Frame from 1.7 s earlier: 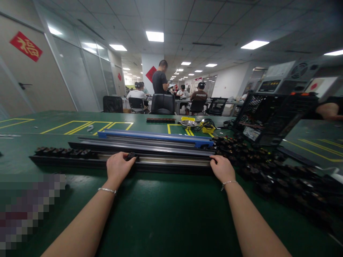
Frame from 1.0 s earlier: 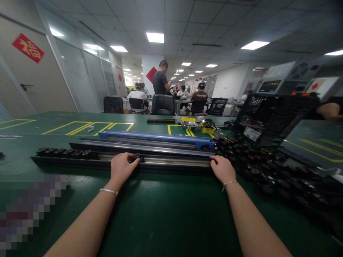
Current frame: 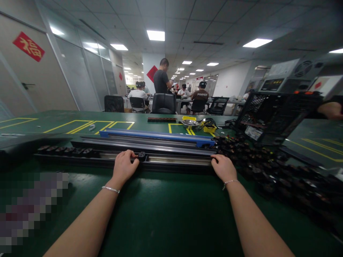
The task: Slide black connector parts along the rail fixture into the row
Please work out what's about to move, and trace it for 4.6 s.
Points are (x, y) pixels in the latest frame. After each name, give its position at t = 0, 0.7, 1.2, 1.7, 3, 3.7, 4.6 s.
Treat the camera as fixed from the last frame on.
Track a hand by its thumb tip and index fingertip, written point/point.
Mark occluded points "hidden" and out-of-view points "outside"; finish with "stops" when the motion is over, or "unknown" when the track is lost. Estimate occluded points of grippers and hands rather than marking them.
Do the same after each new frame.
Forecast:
small black connector part: (142, 155) (147, 156) (148, 156) (151, 156) (159, 157) (162, 157) (168, 158)
left hand: (136, 159)/(135, 158) (139, 161)/(139, 160) (139, 163)/(141, 161) (142, 165)/(144, 162) (149, 169)/(153, 163) (153, 170)/(156, 155) (154, 171)/(157, 157)
right hand: (214, 159)/(210, 157) (214, 159)/(210, 157) (213, 160)/(210, 157) (213, 160)/(209, 157) (168, 172)/(161, 162) (171, 171)/(164, 163) (178, 172)/(171, 163)

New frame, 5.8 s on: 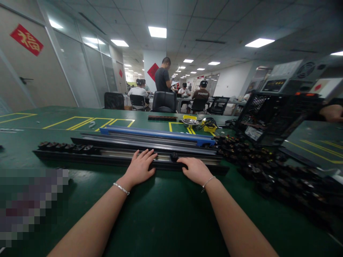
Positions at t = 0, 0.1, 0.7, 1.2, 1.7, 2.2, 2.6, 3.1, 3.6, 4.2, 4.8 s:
small black connector part: (174, 156) (175, 156) (178, 156) (183, 157) (184, 157) (189, 158) (191, 157) (193, 157) (197, 157) (200, 157) (205, 157)
right hand: (184, 168)/(177, 161) (185, 167)/(177, 162) (188, 166)/(181, 162) (192, 165)/(185, 163) (194, 165)/(186, 163) (195, 163)/(193, 165) (187, 157)/(191, 150) (190, 158)/(195, 150) (194, 159)/(199, 150) (198, 159)/(202, 152) (203, 159)/(208, 153)

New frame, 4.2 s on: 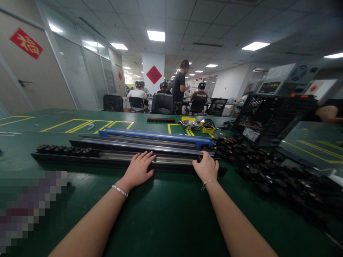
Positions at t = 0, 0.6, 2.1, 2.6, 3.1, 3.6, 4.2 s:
small black connector part: (199, 158) (203, 158) (214, 157) (217, 158) (219, 158) (221, 158) (225, 159)
right hand: (197, 160)/(200, 153) (201, 161)/(206, 154) (209, 160)/(217, 156) (212, 160)/(218, 156) (215, 161)/(219, 155) (216, 160)/(221, 156) (220, 161)/(224, 158)

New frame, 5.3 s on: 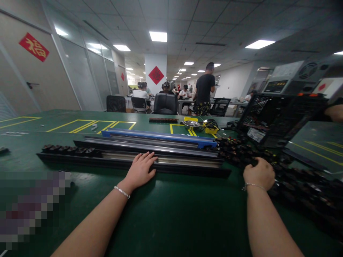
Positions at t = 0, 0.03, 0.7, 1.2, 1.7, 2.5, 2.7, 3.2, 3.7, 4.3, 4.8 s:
small black connector part: (90, 151) (90, 151) (90, 151) (88, 152) (89, 151) (91, 152) (92, 153) (94, 152) (96, 153) (99, 153) (102, 153)
left hand: (154, 169)/(157, 158) (154, 169)/(157, 158) (111, 154)/(103, 151) (105, 154)/(99, 153) (105, 153)/(99, 152) (107, 154)/(102, 151) (107, 154)/(102, 151) (107, 154)/(104, 152) (107, 155)/(106, 152) (106, 153)/(91, 149) (107, 153)/(99, 151)
right hand: (251, 164)/(254, 159) (251, 164)/(254, 159) (254, 165)/(256, 164) (249, 166)/(249, 166) (204, 158)/(203, 154) (210, 162)/(206, 157) stops

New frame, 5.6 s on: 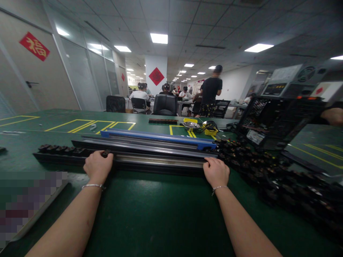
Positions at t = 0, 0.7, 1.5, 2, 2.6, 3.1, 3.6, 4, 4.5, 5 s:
small black connector part: (105, 153) (109, 153) (111, 154) (113, 155) (115, 155) (117, 155) (119, 155) (120, 155) (123, 155) (127, 155)
left hand: (111, 153)/(104, 153) (115, 154)/(108, 154) (115, 154)/(110, 154) (118, 154)/(113, 154) (120, 155)/(115, 154) (122, 155)/(117, 155) (123, 155)/(119, 155) (126, 155)/(121, 155) (128, 156)/(124, 155) (131, 156)/(126, 156)

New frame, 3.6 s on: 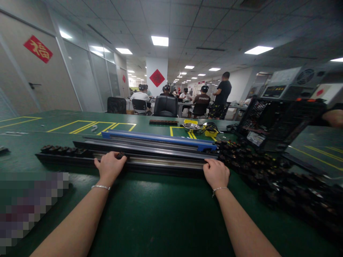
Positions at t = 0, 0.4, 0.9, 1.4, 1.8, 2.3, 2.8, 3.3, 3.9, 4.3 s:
small black connector part: (120, 156) (121, 156) (124, 156) (128, 156) (129, 156) (134, 156) (136, 156) (138, 156) (140, 157) (141, 157)
left hand: (124, 156)/(120, 155) (126, 156)/(122, 156) (129, 157)/(124, 156) (131, 157)/(127, 157) (133, 157)/(128, 157) (137, 158)/(132, 156) (137, 158)/(133, 155) (135, 157)/(134, 157) (134, 159)/(135, 158) (134, 160)/(135, 159)

